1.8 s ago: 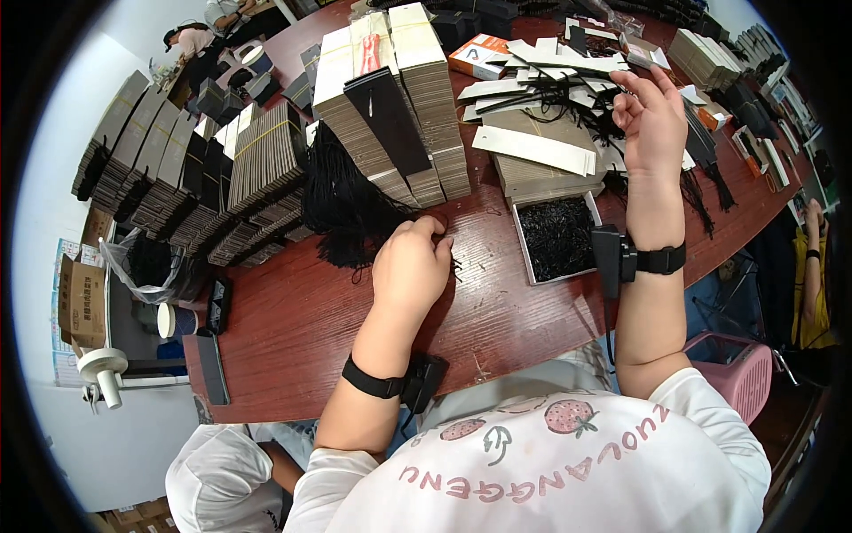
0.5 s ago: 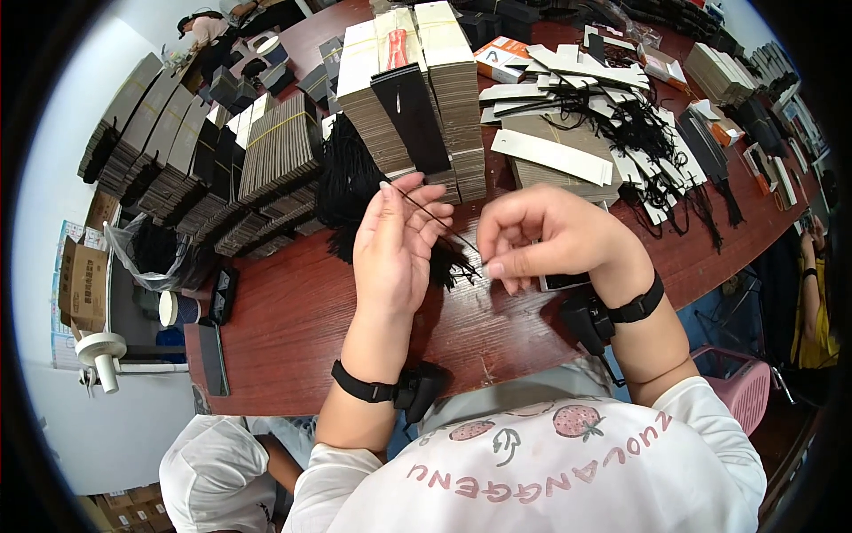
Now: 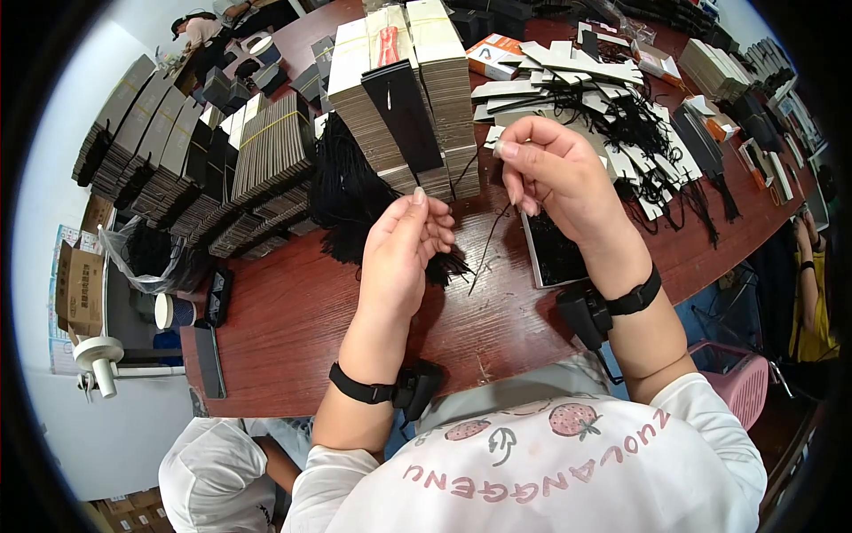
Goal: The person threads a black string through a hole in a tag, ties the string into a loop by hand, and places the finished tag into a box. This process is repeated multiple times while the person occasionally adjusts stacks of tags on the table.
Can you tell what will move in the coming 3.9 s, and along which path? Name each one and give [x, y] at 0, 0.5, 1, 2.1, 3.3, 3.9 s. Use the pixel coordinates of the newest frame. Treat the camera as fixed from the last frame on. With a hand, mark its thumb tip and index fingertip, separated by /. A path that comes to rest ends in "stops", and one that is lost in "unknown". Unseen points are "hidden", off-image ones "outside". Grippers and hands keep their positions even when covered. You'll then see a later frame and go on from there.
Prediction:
black string: [469, 167] [434, 248] [465, 207] [443, 216] [459, 201] [459, 198]
white paper tag: [546, 151] [546, 151] [546, 151] [546, 151] [546, 151] [529, 135]
left hand: [406, 191]/[435, 202] [466, 217]/[505, 228] [429, 201]/[452, 191] [415, 200]/[440, 201] [455, 212]/[464, 210] [445, 211]/[458, 205]
right hand: [502, 154]/[498, 162] [467, 247]/[466, 244] [500, 190]/[488, 194] [476, 248]/[477, 244] [472, 193]/[461, 188] [533, 148]/[545, 124]

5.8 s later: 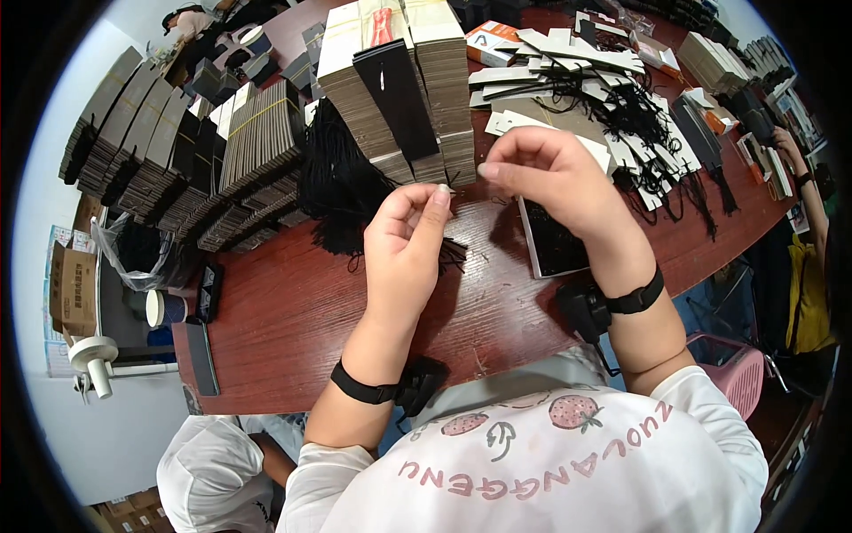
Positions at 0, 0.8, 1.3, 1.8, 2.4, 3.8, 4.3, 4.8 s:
black string: [450, 181] [450, 183] [453, 189] [456, 191] [450, 189] [459, 195] [456, 226] [515, 161]
small black safety pin: hidden [531, 199] [496, 192] [473, 192] [466, 187] [467, 187] [470, 221] [465, 203]
left hand: [445, 195]/[447, 192] [444, 196]/[446, 193] [449, 198]/[453, 194] [447, 198]/[451, 195] [436, 192]/[441, 191] [456, 204]/[460, 203] [439, 214]/[446, 224] [432, 184]/[417, 161]
right hand: [489, 173]/[490, 175] [551, 200]/[551, 194] [507, 192]/[505, 192] [489, 181]/[486, 187] [480, 185]/[473, 181] [470, 192]/[463, 191] [480, 220]/[474, 214] [473, 202]/[470, 197]

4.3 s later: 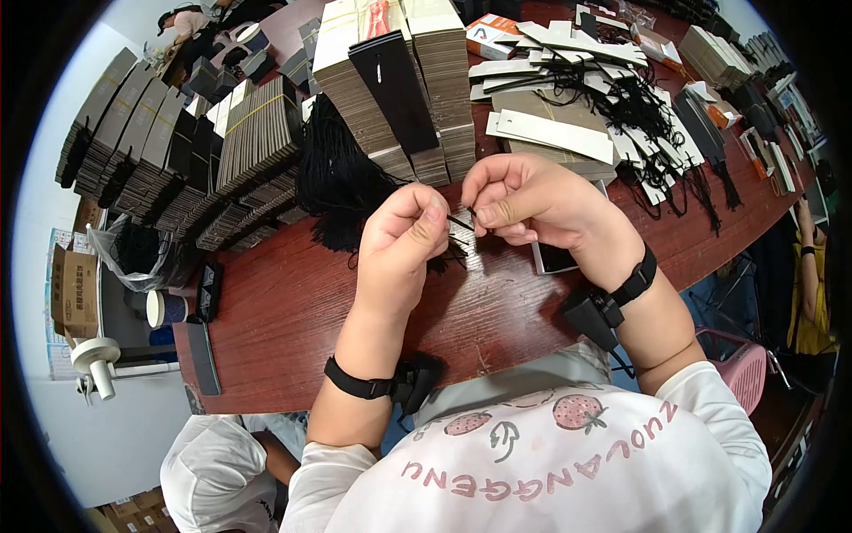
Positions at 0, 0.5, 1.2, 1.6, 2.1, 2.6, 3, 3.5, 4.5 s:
black string: [458, 221] [518, 155] [498, 155] [501, 156] [527, 160] [509, 155] [454, 214] [459, 201] [459, 204]
small black safety pin: [473, 216] [467, 197] [467, 194] [466, 188] [462, 190] [454, 192] hidden hidden hidden
left hand: [441, 210]/[447, 219] [433, 178]/[417, 155] [456, 201]/[451, 193] [462, 206]/[460, 192] [459, 208]/[458, 204] [438, 191]/[448, 190] [437, 190]/[446, 191] [444, 194]/[451, 198] [444, 194]/[456, 207]
right hand: [482, 215]/[477, 209] [475, 197]/[472, 192] [474, 183]/[472, 181] [480, 182]/[482, 176] [480, 197]/[484, 188] [476, 187]/[482, 179] [482, 191]/[471, 157] [485, 200]/[476, 193] [485, 197]/[483, 195]

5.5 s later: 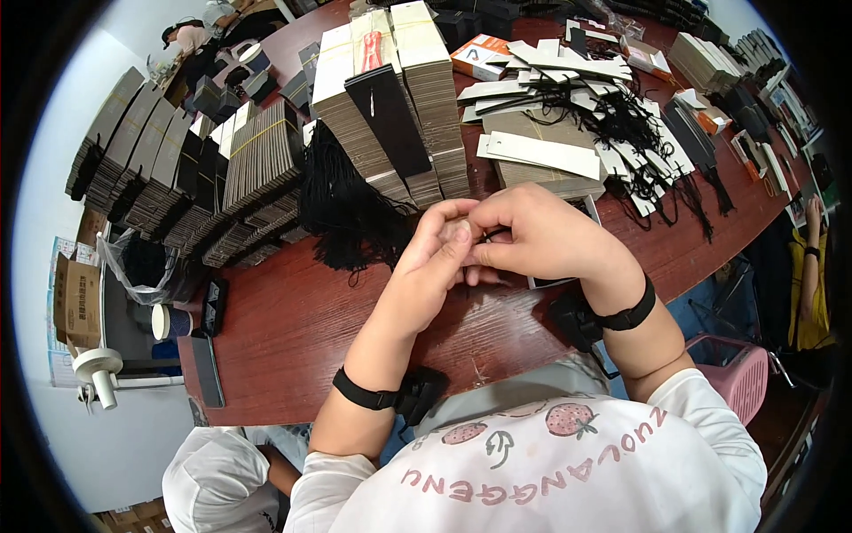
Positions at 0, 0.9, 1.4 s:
black string: [487, 235] [450, 201] [428, 188]
white paper tag: [543, 155] [530, 100] [410, 117]
left hand: [467, 226]/[481, 210] [441, 211]/[454, 213] [409, 202]/[424, 195]
right hand: [475, 260]/[477, 248] [533, 127]/[554, 91] [427, 154]/[451, 111]

